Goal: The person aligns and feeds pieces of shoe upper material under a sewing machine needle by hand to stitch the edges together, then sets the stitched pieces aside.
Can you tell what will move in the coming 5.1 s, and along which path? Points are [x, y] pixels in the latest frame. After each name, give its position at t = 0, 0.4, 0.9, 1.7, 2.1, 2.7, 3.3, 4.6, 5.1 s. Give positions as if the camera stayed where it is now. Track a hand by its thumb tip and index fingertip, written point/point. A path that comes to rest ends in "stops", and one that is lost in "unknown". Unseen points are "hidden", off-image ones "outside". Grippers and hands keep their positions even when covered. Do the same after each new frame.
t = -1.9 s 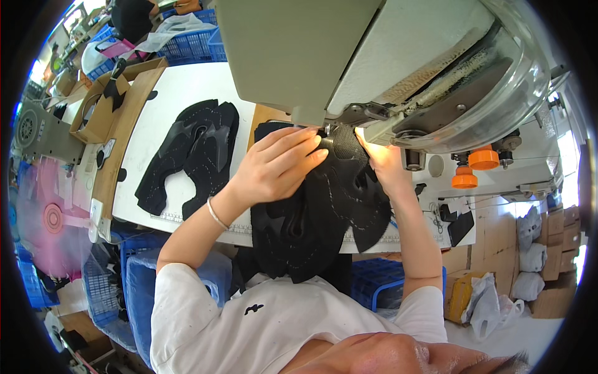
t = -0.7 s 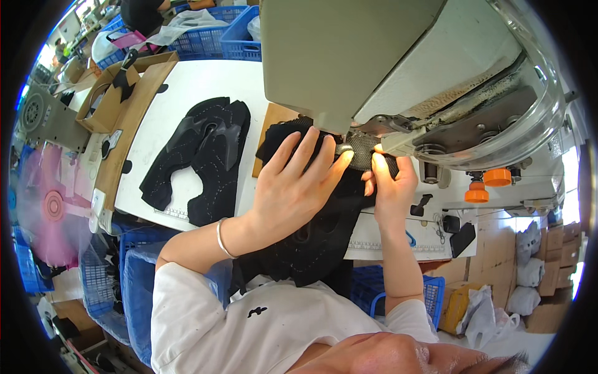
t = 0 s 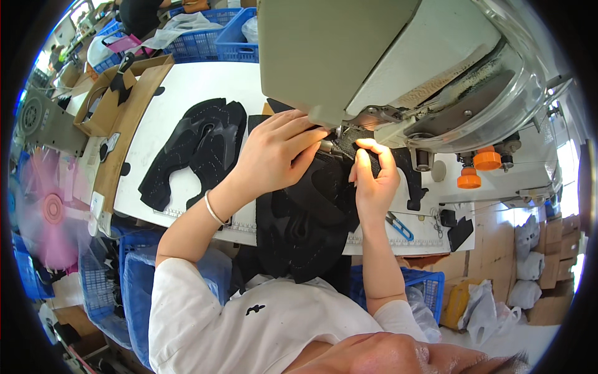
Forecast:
black shoe upper: [327, 178] [340, 172] [344, 163] [328, 156] [333, 153] [334, 147] [351, 171] [328, 196] [329, 196]
left hand: [311, 148]/[320, 135] [314, 197]/[329, 172] [317, 169]/[335, 153] [332, 174]/[346, 162] [336, 167]/[349, 158] [332, 164]/[349, 156] [323, 169]/[342, 162] [315, 159]/[326, 151] [310, 147]/[324, 134]
right hand: [361, 152]/[356, 145] [358, 154]/[362, 140] [361, 141]/[362, 141] [370, 145]/[373, 138] [376, 136]/[380, 129] [377, 144]/[376, 136] [367, 162]/[367, 152] [340, 185]/[337, 175] [344, 162]/[339, 153]

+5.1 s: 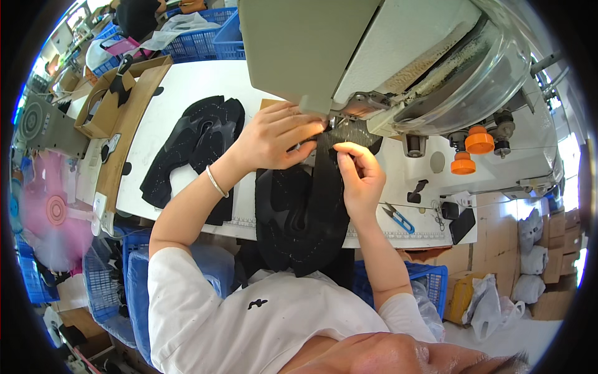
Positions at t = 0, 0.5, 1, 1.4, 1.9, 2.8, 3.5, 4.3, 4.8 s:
black shoe upper: [325, 187] [326, 186] [187, 91] [204, 151] [199, 147] stops
black shoe upper: [304, 211] [304, 211] [304, 211] [302, 197] [295, 188] [345, 191] [337, 187] [335, 183] [344, 181]
left hand: [307, 140]/[320, 126] [318, 99]/[317, 93] [120, 129]/[124, 103] [172, 130]/[166, 117] [262, 183]/[260, 150] [309, 159]/[320, 145] [309, 158]/[319, 146] [316, 164]/[324, 159] [311, 152]/[324, 146]
right hand: [340, 154]/[336, 145] [343, 149]/[341, 139] [365, 184]/[360, 176] [328, 203]/[326, 197] [342, 192]/[342, 184] [353, 152]/[356, 144] [355, 148]/[360, 152] [358, 140]/[361, 146] [364, 132]/[364, 135]

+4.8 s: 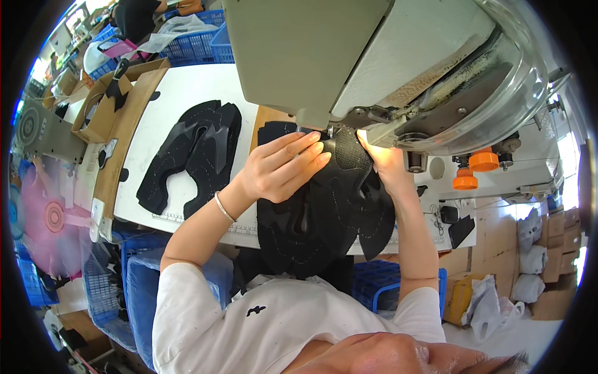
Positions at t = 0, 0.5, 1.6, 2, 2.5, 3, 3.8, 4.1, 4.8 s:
black shoe upper: [342, 196] [352, 189] [346, 180] [332, 176] [322, 177] [326, 178] [334, 166] [339, 166] [328, 153]
left hand: [309, 160]/[322, 154] [346, 208]/[347, 161] [328, 184]/[341, 152] [306, 170]/[328, 147] [311, 153]/[314, 136] [303, 200]/[313, 168] [310, 167]/[326, 151] [320, 169]/[333, 151] [328, 170]/[342, 160]
right hand: [362, 138]/[362, 141] [366, 138]/[358, 137] [366, 149]/[377, 136] [362, 159]/[365, 153] [358, 153]/[358, 147] [348, 160]/[356, 142] [365, 137]/[366, 134] [378, 129]/[383, 119] [380, 135]/[385, 124]

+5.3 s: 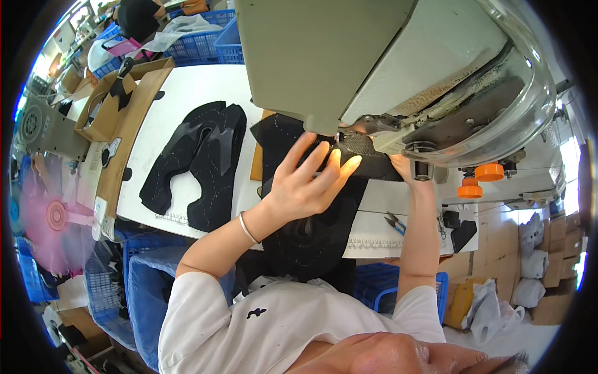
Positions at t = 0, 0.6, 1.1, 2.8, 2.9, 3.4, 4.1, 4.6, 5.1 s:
black shoe upper: [336, 157] [350, 177] [338, 194] [325, 196] [325, 197] [325, 199] [204, 160] [199, 160] [199, 160]
black shoe upper: [311, 229] [311, 229] [311, 229] [311, 229] [311, 229] [311, 229] [311, 229] [313, 202] [346, 220]
left hand: [335, 173]/[348, 161] [325, 170]/[348, 163] [322, 171]/[334, 170] [303, 144]/[317, 135] [297, 116]/[303, 112] [298, 105]/[298, 102] [181, 133]/[169, 113] [277, 182]/[265, 148] [311, 178]/[328, 166]
right hand: [381, 147]/[380, 141] [368, 161]/[367, 150] [351, 183]/[351, 171] [341, 161]/[336, 153] [341, 158]/[337, 150] [356, 159]/[351, 148] [335, 205]/[332, 200] [351, 192]/[355, 180] [353, 168]/[355, 156]

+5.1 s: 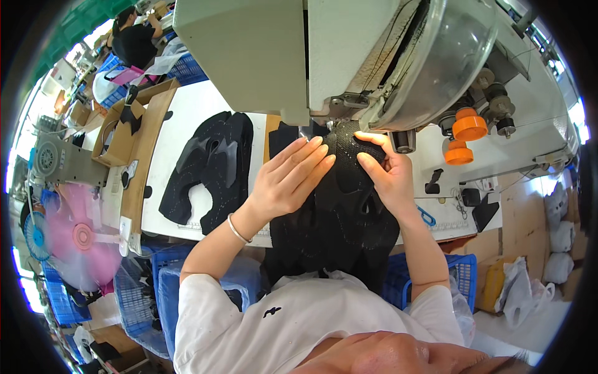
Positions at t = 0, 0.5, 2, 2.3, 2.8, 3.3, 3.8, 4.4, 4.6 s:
black shoe upper: [344, 206] [339, 200] [353, 189] [356, 185] [364, 178] [360, 178] [344, 169] [327, 172] [329, 172]
left hand: [314, 171]/[328, 157] [315, 160]/[324, 146] [321, 166]/[331, 156] [316, 162]/[329, 150] [356, 190]/[351, 151] [341, 179]/[347, 145] [320, 166]/[333, 139] [315, 146]/[316, 131] [315, 151]/[316, 128]
right hand: [356, 156]/[356, 144] [360, 148]/[364, 145] [371, 131]/[371, 139] [378, 124]/[371, 121] [375, 132]/[380, 116] [369, 142]/[383, 117] [371, 141]/[374, 136] [359, 145]/[354, 138] [356, 149]/[361, 137]

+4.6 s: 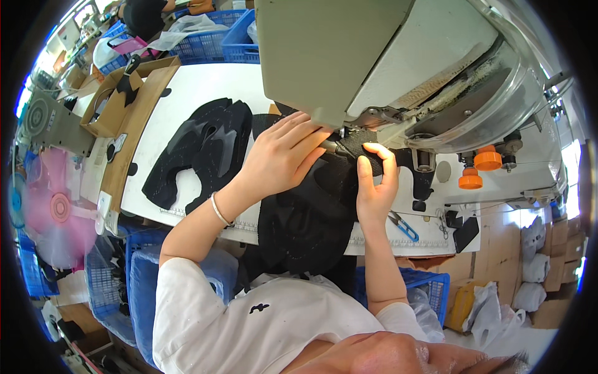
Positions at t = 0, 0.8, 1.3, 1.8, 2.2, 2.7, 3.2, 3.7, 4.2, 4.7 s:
black shoe upper: [329, 178] [344, 166] [350, 165] [338, 153] [338, 150] [337, 151] [337, 151] [338, 152] [341, 153] [346, 158]
left hand: [320, 155]/[325, 132] [326, 170]/[340, 155] [336, 172]/[348, 156] [339, 176]/[350, 161] [337, 173]/[347, 158] [334, 175]/[346, 160] [336, 171]/[347, 159] [338, 172]/[351, 155] [336, 170]/[351, 156] [332, 165]/[345, 151]
right hand: [360, 159]/[365, 148] [369, 147]/[372, 142] [378, 141]/[385, 138] [377, 137]/[375, 135] [375, 136]/[375, 133] [376, 142]/[376, 138] [379, 146]/[382, 144] [381, 142]/[381, 135] [380, 137]/[381, 133] [383, 137]/[379, 134]

